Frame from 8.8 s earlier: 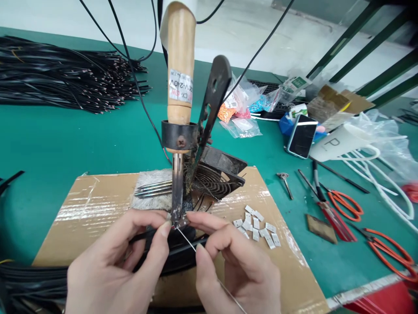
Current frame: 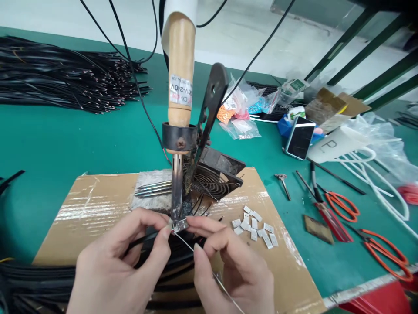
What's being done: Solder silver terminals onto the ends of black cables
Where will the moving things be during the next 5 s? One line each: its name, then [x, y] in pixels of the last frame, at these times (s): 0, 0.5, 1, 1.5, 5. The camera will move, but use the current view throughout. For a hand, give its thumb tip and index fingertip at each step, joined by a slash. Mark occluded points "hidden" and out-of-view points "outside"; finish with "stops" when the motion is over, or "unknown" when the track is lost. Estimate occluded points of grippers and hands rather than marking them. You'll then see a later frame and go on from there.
thin silver solder wire: [195, 251] [197, 246] [195, 245] [193, 244] [304, 305]
silver USB terminal: [180, 225] [181, 220] [181, 220] [182, 222] [223, 288]
black cable: [138, 242] [140, 236] [139, 237] [139, 239] [197, 294]
left hand: [170, 225]/[167, 231] [163, 226]/[164, 230] [163, 225]/[163, 228] [160, 229]/[159, 231] unknown
right hand: [195, 249]/[201, 267] [197, 243]/[202, 260] [195, 244]/[199, 261] [196, 239]/[197, 263] [240, 261]/[237, 280]

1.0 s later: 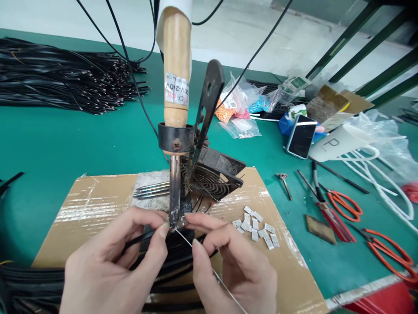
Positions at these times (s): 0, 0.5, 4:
thin silver solder wire: [194, 248] [192, 247] [306, 310]
silver USB terminal: [180, 222] [181, 224] [223, 291]
black cable: [137, 240] [138, 242] [197, 297]
right hand: [195, 246]/[198, 264] [195, 241]/[196, 266] [240, 264]/[237, 282]

